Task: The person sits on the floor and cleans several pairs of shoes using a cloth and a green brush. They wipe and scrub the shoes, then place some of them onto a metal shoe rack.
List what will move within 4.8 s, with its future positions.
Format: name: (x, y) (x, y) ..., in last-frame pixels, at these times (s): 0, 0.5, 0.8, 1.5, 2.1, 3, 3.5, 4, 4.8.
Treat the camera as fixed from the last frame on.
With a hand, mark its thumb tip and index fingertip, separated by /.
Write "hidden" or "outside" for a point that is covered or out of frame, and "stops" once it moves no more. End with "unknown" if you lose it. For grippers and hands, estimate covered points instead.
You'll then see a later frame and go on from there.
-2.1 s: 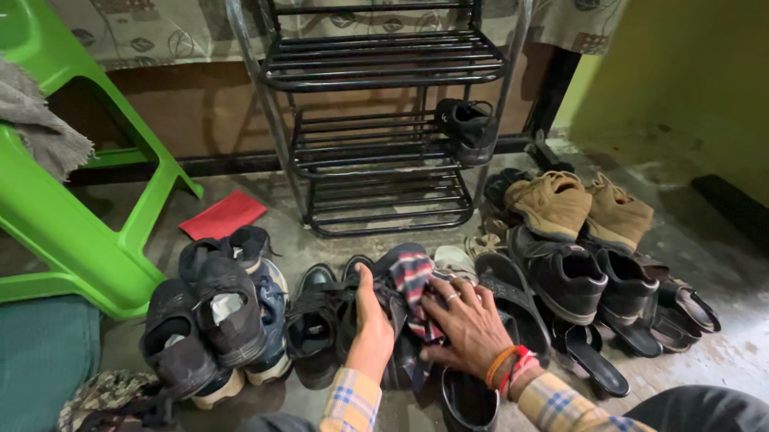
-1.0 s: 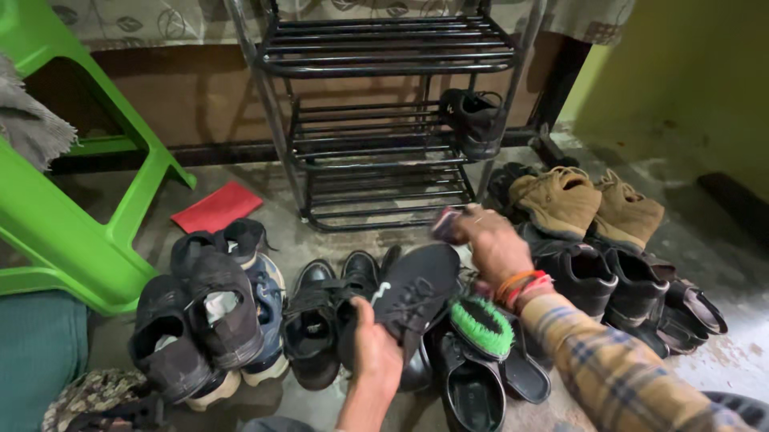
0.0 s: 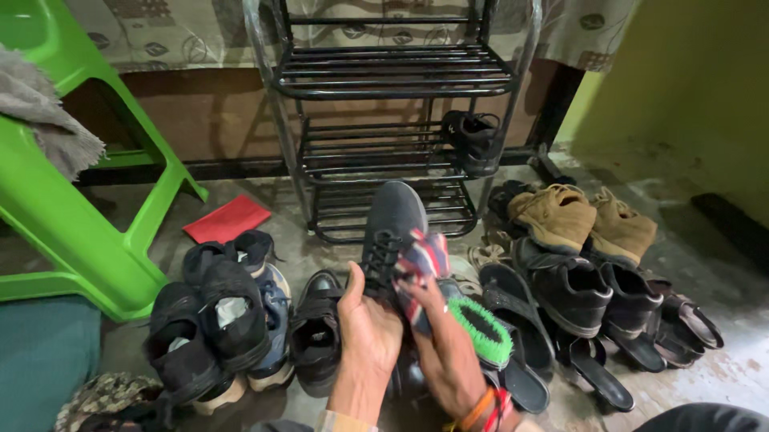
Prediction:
black lace-up sneaker with white logo: (392, 250) (400, 240) (403, 265) (419, 264) (390, 232) (392, 283) (405, 275) (401, 285) (391, 287)
red, white and navy striped cloth: (422, 270) (395, 258) (441, 225) (446, 187) (435, 323) (430, 275) (472, 164) (415, 245) (401, 253)
left hand: (351, 262)/(384, 251) (343, 240)/(401, 238) (391, 256)/(437, 251) (387, 271)/(405, 262) (402, 250)/(407, 264) (377, 241)/(405, 266) (382, 247)/(407, 248) (362, 232)/(403, 238) (336, 231)/(366, 225)
right hand: (414, 322)/(405, 280) (401, 319)/(388, 274) (441, 199)/(432, 171) (445, 207)/(449, 175) (440, 308)/(443, 280) (424, 331)/(421, 279) (501, 105)/(493, 101) (423, 302)/(418, 275) (448, 324)/(427, 294)

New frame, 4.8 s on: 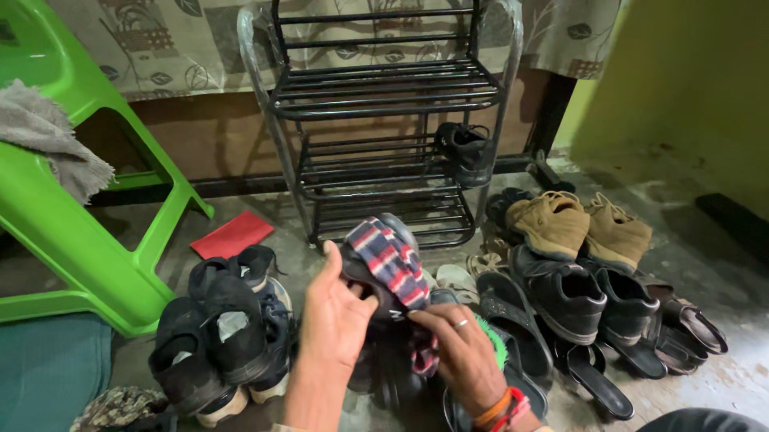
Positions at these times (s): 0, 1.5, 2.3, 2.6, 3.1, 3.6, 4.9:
black lace-up sneaker with white logo: (382, 300) (369, 319) (372, 302) (370, 305) (359, 289) (395, 278) (393, 306)
red, white and navy striped cloth: (392, 266) (380, 289) (398, 265) (418, 330) (391, 300) (446, 353) (431, 313)
left hand: (326, 247)/(358, 240) (310, 270)/(336, 265) (342, 270)/(365, 264) (319, 272)/(339, 266) (323, 270)/(341, 266) (407, 304)/(397, 284) (377, 285)/(393, 288)
right hand: (439, 337)/(416, 307) (445, 361)/(430, 349) (397, 330)/(385, 291) (423, 369)/(411, 333) (386, 340)/(384, 312) (456, 335)/(459, 304) (454, 340)/(446, 327)

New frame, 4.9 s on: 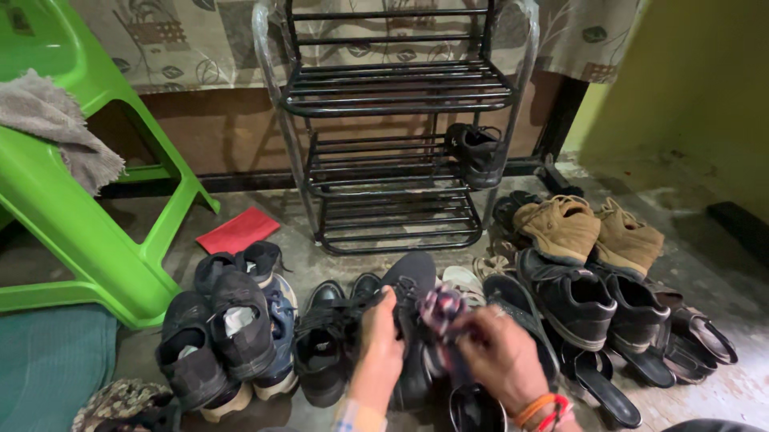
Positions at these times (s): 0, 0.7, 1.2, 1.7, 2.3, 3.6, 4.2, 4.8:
black lace-up sneaker with white logo: (402, 306) (377, 330) (375, 333) (412, 303) (374, 283) (371, 261) (390, 301) (372, 322)
red, white and navy striped cloth: (442, 314) (401, 282) (395, 291) (398, 304) (407, 349) (425, 314) (430, 323) (421, 377)
left hand: (388, 285)/(403, 288) (354, 312)/(382, 315) (352, 322)/(384, 326) (371, 322)/(397, 315) (319, 302)/(364, 286) (325, 283)/(360, 265) (372, 304)/(391, 307) (330, 255)/(329, 239)
right hand: (465, 343)/(457, 329) (422, 301)/(402, 282) (420, 322)/(396, 297) (427, 343)/(400, 312) (452, 365)/(414, 338) (441, 343)/(431, 310) (427, 333)/(431, 332) (447, 296)/(451, 304)

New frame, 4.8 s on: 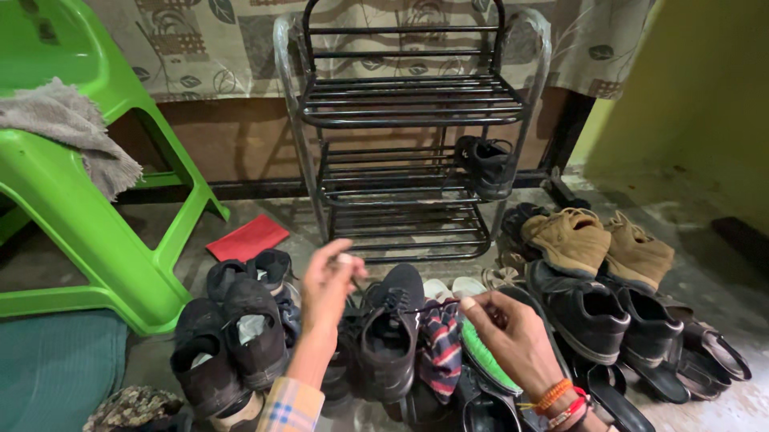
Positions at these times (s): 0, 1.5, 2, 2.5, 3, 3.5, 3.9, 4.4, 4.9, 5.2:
black lace-up sneaker with white logo: (390, 330) (399, 320) (400, 327) (404, 329) (402, 328) (400, 329) (409, 309) (428, 193) (432, 175) (429, 172)
left hand: (348, 262)/(347, 246) (379, 322)/(384, 315) (396, 309)/(392, 302) (398, 317)/(394, 311) (398, 317)/(392, 310) (408, 321)/(399, 318) (412, 291)/(405, 288) (426, 161)/(422, 153) (436, 145)/(425, 138) (446, 195)/(432, 163)
right hand: (466, 305)/(469, 314) (410, 345)/(415, 335) (404, 323)/(410, 315) (403, 340)/(421, 304) (406, 341)/(419, 311) (415, 338)/(432, 306) (420, 327)/(441, 312) (465, 206)/(468, 194) (451, 195)/(447, 179) (450, 197)/(449, 184)

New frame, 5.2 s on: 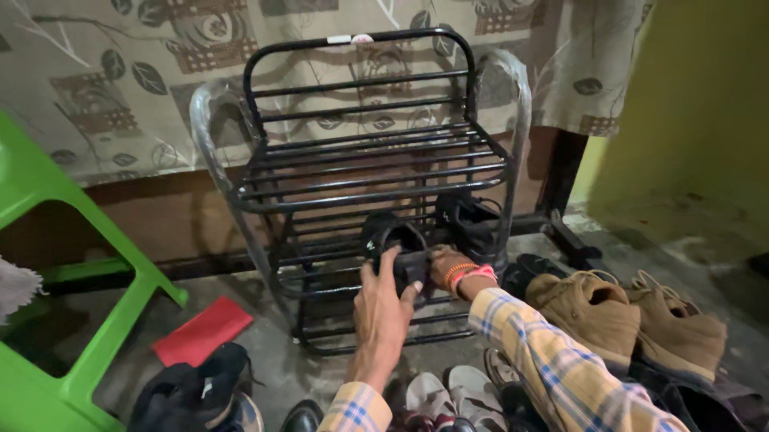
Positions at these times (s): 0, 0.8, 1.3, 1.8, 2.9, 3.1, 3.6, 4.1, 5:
black lace-up sneaker with white logo: (396, 250) (414, 238) stops
black lace-up sneaker with white logo: (470, 224) (474, 229) (485, 236) (478, 224) (451, 413) outside outside outside outside
left hand: (416, 288)/(395, 249) (448, 253)/(443, 201) (479, 236)/(449, 174) (488, 231)/(479, 211) outside/(437, 422) outside outside (449, 424)/(439, 417) (449, 430)/(439, 430)
right hand: (428, 267)/(425, 251) (501, 207)/(496, 198) (486, 209)/(478, 202) (499, 202)/(508, 197) (469, 429)/(475, 400) outside/(476, 424) outside outside outside

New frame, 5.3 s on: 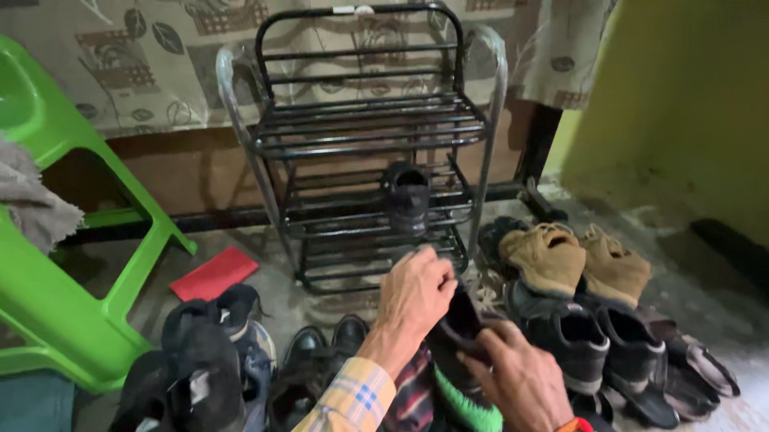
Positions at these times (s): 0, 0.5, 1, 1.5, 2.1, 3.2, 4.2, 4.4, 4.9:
black lace-up sneaker with white logo: (406, 196) (403, 185) (422, 175) (421, 182) stops
black lace-up sneaker with white logo: (454, 314) (458, 178) (459, 166) (459, 167) (460, 169) (459, 169) (459, 159) (454, 161) (454, 164)
left hand: (456, 279)/(447, 280) (428, 213)/(381, 161) (444, 194)/(421, 168) (440, 205)/(392, 171) (438, 214)/(403, 181) (439, 216)/(403, 181) (435, 210)/(402, 179) stops
right hand: (465, 362)/(479, 343) (468, 203)/(481, 191) (459, 187)/(479, 165) (447, 195)/(466, 160) (446, 200)/(467, 167) (446, 199)/(467, 158) (448, 190)/(464, 154) (448, 192)/(469, 150) (447, 196)/(463, 153)

